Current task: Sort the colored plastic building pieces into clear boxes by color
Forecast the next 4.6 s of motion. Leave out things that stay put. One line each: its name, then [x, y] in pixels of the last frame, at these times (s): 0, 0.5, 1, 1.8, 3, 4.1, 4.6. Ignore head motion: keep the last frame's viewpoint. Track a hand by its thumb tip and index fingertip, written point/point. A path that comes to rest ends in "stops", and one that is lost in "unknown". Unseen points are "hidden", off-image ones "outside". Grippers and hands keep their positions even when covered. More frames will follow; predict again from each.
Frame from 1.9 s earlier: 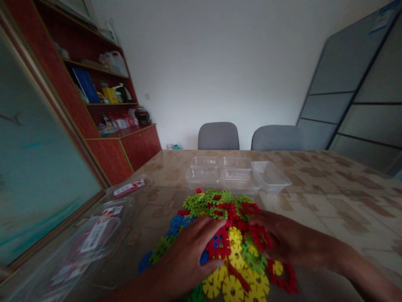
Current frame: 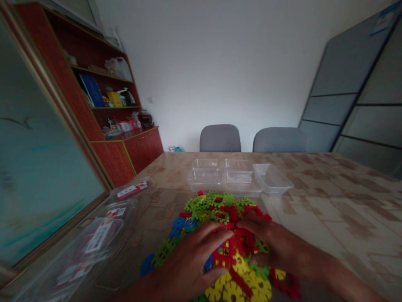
red square building piece: [223, 251] [200, 186] [199, 158] [201, 173] stops
red square building piece: [245, 242] [245, 242] [245, 239] [234, 215] [206, 170] stops
left hand: [218, 269]/[233, 233] [201, 194]/[205, 177] [206, 156]/[205, 153] [236, 216]/[239, 195] [199, 201]/[206, 195] [206, 234]/[214, 213] [204, 234]/[215, 208]
right hand: [254, 260]/[232, 224] [258, 259]/[238, 226] [257, 257]/[240, 226] [241, 226]/[236, 197] [277, 246]/[262, 230] [242, 234]/[232, 224] [229, 227]/[220, 208]

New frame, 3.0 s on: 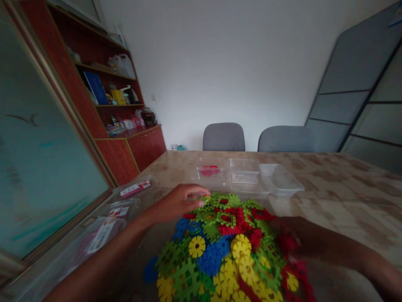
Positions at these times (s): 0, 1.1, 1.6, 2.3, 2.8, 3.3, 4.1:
green square frame piece: [226, 219] [226, 219] [226, 219] [215, 219] [212, 224] [215, 226] [215, 238]
green square frame piece: [267, 265] [267, 265] [267, 265] [267, 265] [267, 265] [262, 251] [263, 275]
left hand: [204, 203]/[211, 196] [212, 238]/[219, 216] [209, 238]/[220, 210] [206, 215]/[208, 221] [210, 238]/[219, 222] [216, 219]/[221, 208] [216, 255]/[223, 222]
right hand: [288, 253]/[270, 235] [250, 239]/[239, 227] [235, 231]/[225, 210] [236, 230]/[226, 226] [236, 231]/[235, 228] [260, 241]/[253, 242] [285, 289]/[248, 253]

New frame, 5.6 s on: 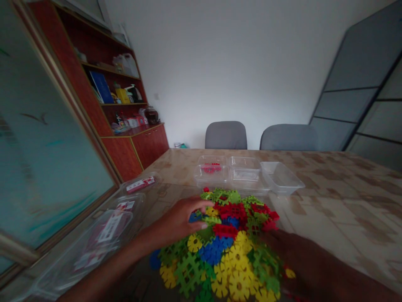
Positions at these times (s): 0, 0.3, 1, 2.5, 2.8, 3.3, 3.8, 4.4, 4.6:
green square frame piece: [211, 221] [211, 219] [200, 239] [211, 235] [212, 234] [211, 231] [208, 216] [208, 173] [207, 181]
green square frame piece: [265, 265] [265, 265] [265, 265] [259, 257] [238, 237] [243, 234] [258, 234] stops
red toothed building piece: [225, 231] [223, 230] [227, 277] stops
left hand: [208, 229]/[216, 208] [209, 223]/[220, 218] [197, 258]/[218, 226] [213, 263]/[222, 215] [204, 247]/[211, 206] [210, 260]/[217, 215] [207, 232]/[216, 203] [206, 179]/[212, 169] [207, 175]/[210, 169]
right hand: [285, 279]/[253, 239] [282, 289]/[248, 241] [284, 290]/[245, 240] [278, 278]/[251, 239] [249, 254]/[237, 226] [234, 245]/[224, 223] [256, 229]/[248, 226] [268, 228]/[258, 225] [268, 226]/[258, 223]

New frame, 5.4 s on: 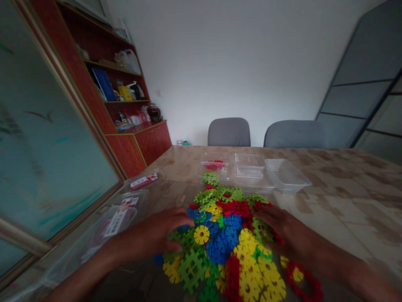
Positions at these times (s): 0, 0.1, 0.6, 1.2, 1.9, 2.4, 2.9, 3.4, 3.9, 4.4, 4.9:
green lattice square piece: [192, 268] [192, 268] [192, 268] [192, 268] [192, 268] [192, 268] [218, 222] [231, 197] [215, 177] [220, 180] [220, 180]
green lattice square piece: [179, 243] [180, 243] [183, 236] [187, 243] [189, 239] [189, 235] [187, 226] [197, 239] [185, 230] [206, 169] [210, 177]
left hand: [181, 251]/[195, 227] [178, 267]/[193, 229] [177, 245]/[198, 216] [181, 268]/[200, 217] [183, 262]/[203, 215] [185, 257]/[201, 212] [186, 242]/[196, 205] [189, 266]/[208, 221] [183, 245]/[198, 208] [206, 180]/[213, 158] [220, 170]/[217, 171]
right hand: [267, 240]/[252, 215] [265, 239]/[253, 215] [260, 238]/[255, 228] [269, 250]/[252, 217] [279, 251]/[252, 226] [236, 292]/[218, 259] [185, 287]/[191, 280] [238, 210]/[227, 191] [222, 175]/[221, 168] [239, 171]/[234, 169] [255, 175]/[250, 175]

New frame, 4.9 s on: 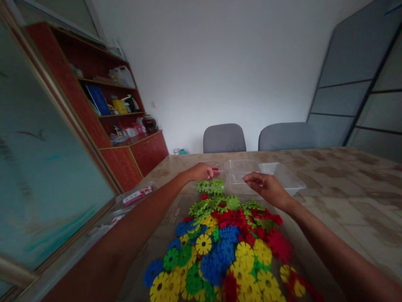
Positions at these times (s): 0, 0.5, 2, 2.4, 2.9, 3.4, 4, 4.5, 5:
left hand: [215, 179]/[212, 179] [212, 184]/[208, 183] [213, 300]/[220, 247] [206, 264]/[215, 250] [205, 242]/[209, 245] [212, 296]/[224, 255] [217, 301]/[226, 257] [218, 287]/[224, 261] [210, 271]/[219, 258]
right hand: [248, 182]/[243, 182] [243, 192]/[235, 185] [246, 275]/[226, 247] [243, 249]/[240, 253] [238, 250]/[230, 256] [244, 270]/[232, 252] [242, 266]/[229, 244] [239, 267]/[230, 253] [241, 259]/[227, 244]

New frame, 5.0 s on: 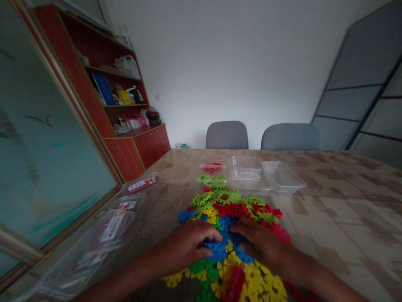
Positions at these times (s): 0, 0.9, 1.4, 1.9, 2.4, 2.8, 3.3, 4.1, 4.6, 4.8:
bunch of blue snowflake discs: [226, 244] [227, 239] [237, 217] [239, 184] stops
left hand: [212, 255]/[220, 244] [226, 245]/[217, 236] [224, 228]/[223, 220] [211, 218]/[213, 213] [205, 213]/[210, 209] [201, 240]/[211, 226] outside/[240, 291] [233, 266]/[237, 262] [214, 296]/[217, 294] [220, 300]/[222, 282]
right hand: [241, 247]/[228, 233] [233, 233]/[237, 236] [240, 208]/[235, 207] [243, 174]/[242, 175] [240, 188]/[237, 193] [262, 243]/[246, 226] [258, 246]/[253, 255] [269, 296]/[246, 274] unknown

